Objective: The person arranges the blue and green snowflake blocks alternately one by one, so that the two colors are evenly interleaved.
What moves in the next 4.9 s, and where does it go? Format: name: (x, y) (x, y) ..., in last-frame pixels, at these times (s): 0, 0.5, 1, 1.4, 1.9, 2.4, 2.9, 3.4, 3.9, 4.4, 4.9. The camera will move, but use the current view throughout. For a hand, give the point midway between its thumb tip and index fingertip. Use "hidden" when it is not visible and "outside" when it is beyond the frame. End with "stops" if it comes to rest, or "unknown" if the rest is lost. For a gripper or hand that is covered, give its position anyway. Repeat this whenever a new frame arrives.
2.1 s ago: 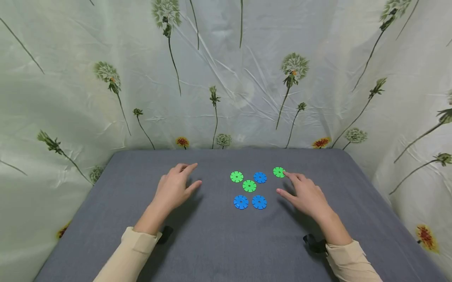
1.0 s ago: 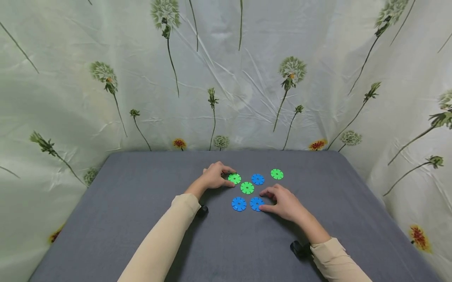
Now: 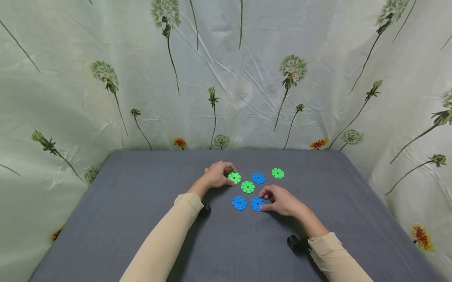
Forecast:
green snowflake block: (234, 178) (233, 178) (232, 179) (219, 174) (192, 175) stops
blue snowflake block: (258, 204) (261, 203) (261, 203) (260, 203) (260, 203) (259, 204) (261, 195) (250, 177) (228, 172) (213, 173) (209, 173)
left hand: (235, 179) (234, 179) (234, 182) (220, 178) (192, 177) stops
right hand: (258, 205) (259, 204) (258, 207) (257, 207) (257, 206) (258, 208) (260, 198) (247, 180) (225, 174) (209, 175) (205, 174)

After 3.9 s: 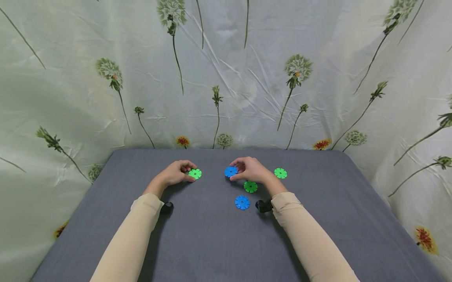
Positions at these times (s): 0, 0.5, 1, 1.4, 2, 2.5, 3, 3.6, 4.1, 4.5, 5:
blue snowflake block: (231, 172) (216, 172) (212, 173) stops
left hand: (194, 176) (194, 175) (194, 175) (193, 175) (193, 175) (194, 174) (194, 174) (198, 172) (210, 172) (212, 174) (213, 175)
right hand: (228, 174) (212, 174) (208, 173) (207, 174) (207, 174) (210, 173) (229, 176) (248, 184) (249, 187) stops

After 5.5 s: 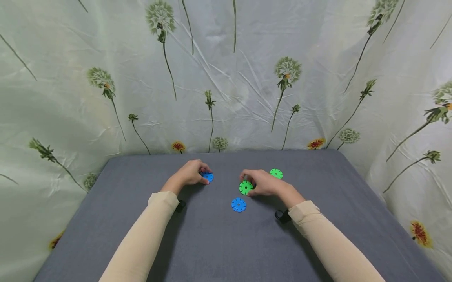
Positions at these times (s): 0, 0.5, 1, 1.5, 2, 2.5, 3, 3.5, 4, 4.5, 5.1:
green snowflake block: (246, 187) (246, 189) (246, 190) (239, 181) (232, 175) (227, 175) (225, 176) stops
right hand: (242, 190) (242, 192) (243, 193) (235, 184) (228, 177) (223, 177) (221, 177) stops

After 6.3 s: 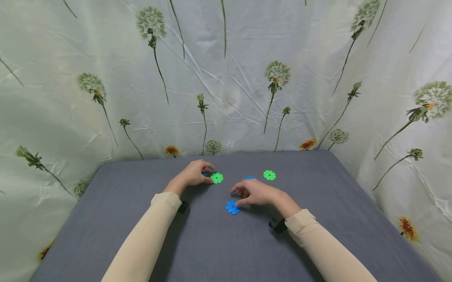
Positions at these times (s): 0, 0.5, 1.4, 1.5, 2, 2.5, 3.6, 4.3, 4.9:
blue snowflake block: (233, 208) (233, 208) (233, 208) (233, 207) (234, 206) (235, 208) (232, 177) stops
right hand: (231, 201) (232, 207) (232, 209) (232, 209) (231, 208) (230, 212) (227, 178) (226, 178) (230, 177)

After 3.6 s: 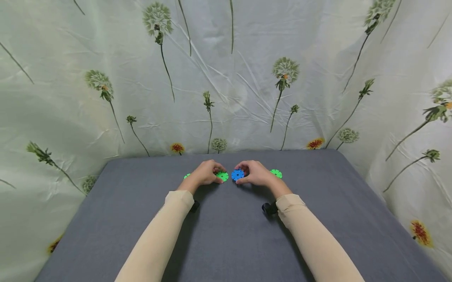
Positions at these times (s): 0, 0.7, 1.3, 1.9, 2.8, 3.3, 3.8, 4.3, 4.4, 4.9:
left hand: (223, 177) (223, 177) (223, 178) (233, 177) (236, 177) stops
right hand: (233, 177) (231, 176) (236, 176) (245, 184) (263, 173) (273, 173) stops

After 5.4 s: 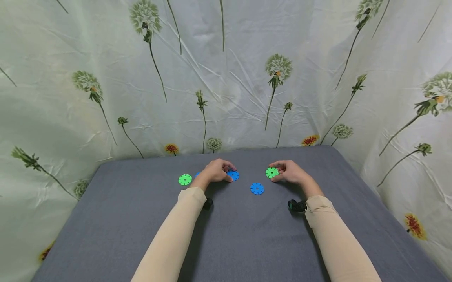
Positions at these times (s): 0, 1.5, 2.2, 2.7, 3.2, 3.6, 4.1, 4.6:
green snowflake block: (272, 172) (249, 172) (246, 172) stops
right hand: (269, 174) (246, 173) (243, 173) (253, 184) (254, 188) (255, 190) stops

